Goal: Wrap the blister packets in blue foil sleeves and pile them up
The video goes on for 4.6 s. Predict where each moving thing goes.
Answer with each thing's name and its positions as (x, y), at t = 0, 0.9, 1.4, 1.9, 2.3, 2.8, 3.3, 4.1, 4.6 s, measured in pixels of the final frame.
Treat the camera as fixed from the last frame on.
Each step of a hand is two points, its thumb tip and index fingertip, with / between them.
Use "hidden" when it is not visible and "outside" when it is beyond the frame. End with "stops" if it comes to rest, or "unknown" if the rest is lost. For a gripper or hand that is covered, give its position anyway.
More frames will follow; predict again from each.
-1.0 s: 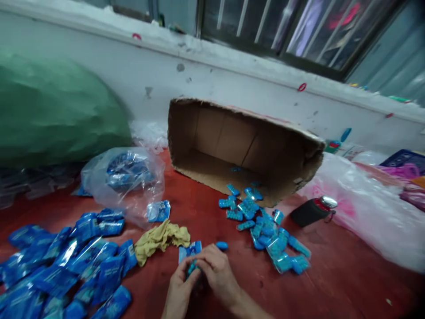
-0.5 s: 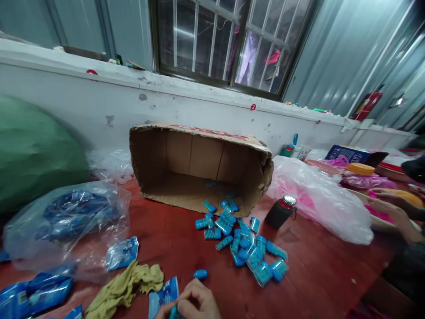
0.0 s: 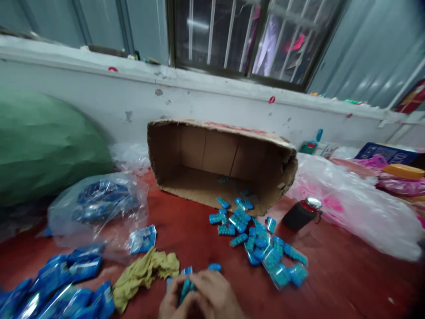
clear packet of teal beads: (186, 289) (168, 272) (177, 303) outside outside outside outside outside (209, 318)
large open cardboard box: (219, 167) (224, 165) (211, 174) (219, 187) stops
small blue oval cap: (214, 268) (214, 268) (214, 268) (208, 281) outside outside outside (200, 305) hidden
left hand: (198, 286)/(191, 279) (171, 268)/(168, 264) (180, 300)/(177, 292) outside/(185, 313) outside outside/(179, 317) outside outside/(192, 310) (155, 269)/(154, 252)
right hand: (193, 293)/(186, 275) (196, 207)/(203, 195) (197, 228)/(199, 216) (207, 287)/(200, 271) outside/(181, 308) outside outside outside/(198, 296) (163, 272)/(165, 260)

